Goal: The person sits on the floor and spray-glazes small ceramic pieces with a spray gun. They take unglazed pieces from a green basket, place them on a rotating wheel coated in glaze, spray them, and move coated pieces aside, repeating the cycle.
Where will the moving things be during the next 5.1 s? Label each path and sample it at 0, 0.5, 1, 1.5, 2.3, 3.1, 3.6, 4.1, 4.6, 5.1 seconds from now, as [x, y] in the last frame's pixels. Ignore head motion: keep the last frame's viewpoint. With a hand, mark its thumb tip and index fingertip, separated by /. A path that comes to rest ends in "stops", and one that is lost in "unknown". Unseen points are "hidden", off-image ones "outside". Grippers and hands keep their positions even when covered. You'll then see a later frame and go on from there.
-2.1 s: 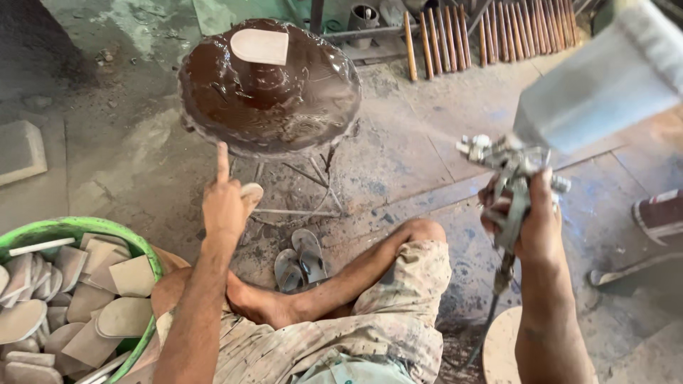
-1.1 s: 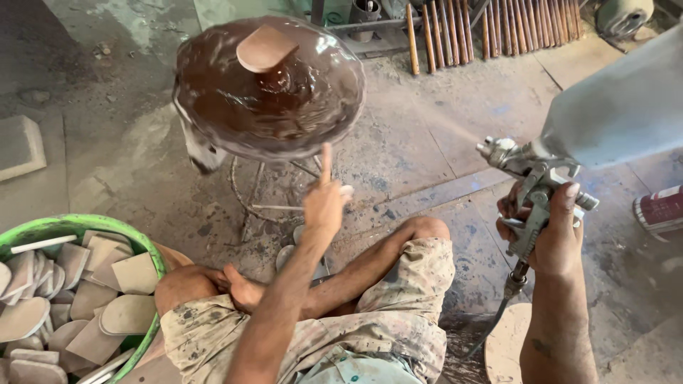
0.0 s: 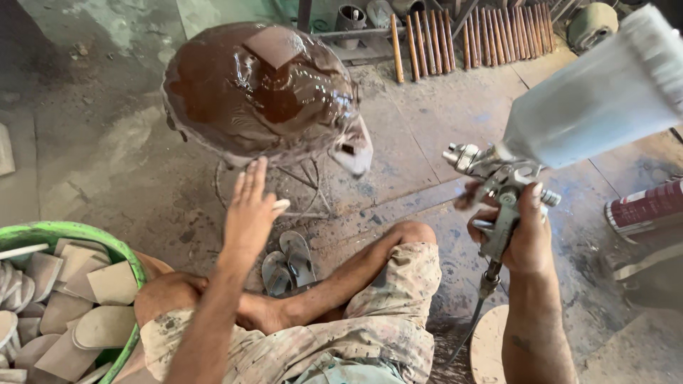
spray gun with plastic cup: [528, 155] [519, 97] [498, 101] [430, 218] [423, 221] [420, 224] [421, 225] [472, 217] [533, 191] [525, 180]
flat arch-shaped piece: [280, 206] [314, 202] [305, 209] [224, 219] [208, 133] [195, 88] [271, 47] stops
left hand: [284, 208]/[270, 203] [318, 206]/[303, 199] [291, 207]/[290, 199] [239, 236]/[221, 217] [196, 166]/[186, 144] [186, 118]/[168, 101] [249, 62]/[244, 52] [188, 119]/[172, 111] [227, 153]/[203, 135] [339, 190]/[309, 158]
right hand: [542, 185]/[485, 184] [540, 121]/[489, 145] [504, 131]/[463, 134] [436, 238]/[420, 248] [425, 243]/[416, 261] [424, 246]/[417, 261] [423, 248]/[415, 261] [477, 241]/[450, 250] [546, 221]/[490, 219] [544, 209]/[485, 208]

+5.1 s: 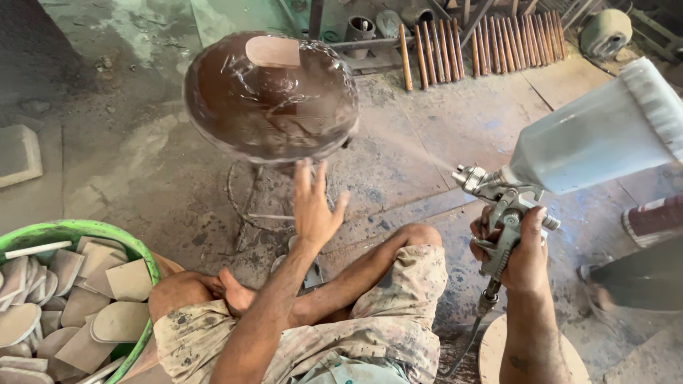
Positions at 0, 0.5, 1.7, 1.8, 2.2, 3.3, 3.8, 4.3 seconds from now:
spray gun with plastic cup: [528, 179] [527, 172] [531, 139] [535, 122] [513, 99] [445, 204] [438, 207] [433, 206]
left hand: [345, 191]/[317, 160] [293, 186]/[259, 158] [299, 180]/[257, 162] [302, 183]/[262, 164] [292, 193]/[265, 170] [141, 318]/[92, 316] [120, 323]/[105, 311] [119, 332]/[110, 328]
right hand: [548, 207]/[490, 208] [547, 206]/[492, 211] [552, 166]/[493, 173] [552, 149]/[499, 164] [533, 125]/[482, 139] [426, 239]/[429, 238] [421, 238]/[424, 238] [417, 239]/[419, 237]

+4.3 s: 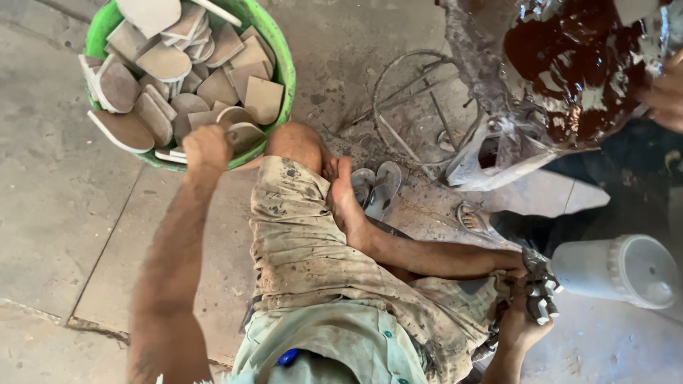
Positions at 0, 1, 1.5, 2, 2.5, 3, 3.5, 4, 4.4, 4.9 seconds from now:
spray gun with plastic cup: [571, 272] [540, 279] [578, 311] outside outside outside outside outside outside outside
round glaze-coated turntable: [560, 64] [560, 64] [560, 64] [559, 38] [576, 44] [573, 36] [563, 34] [544, 26] [539, 32] [537, 28]
flat arch-shaped piece: [241, 134] outside stops
left hand: [229, 134]/[225, 125] outside outside outside [452, 87]/[455, 56] [511, 189]/[522, 145] [437, 106]/[448, 53] [484, 176]/[510, 136] [500, 190]/[532, 149] [520, 195]/[549, 150]
right hand: [521, 281]/[522, 281] [503, 289]/[499, 289] [528, 313]/[524, 313] outside/[637, 356] outside/[655, 360] outside/[656, 350] outside outside/[631, 342] outside outside

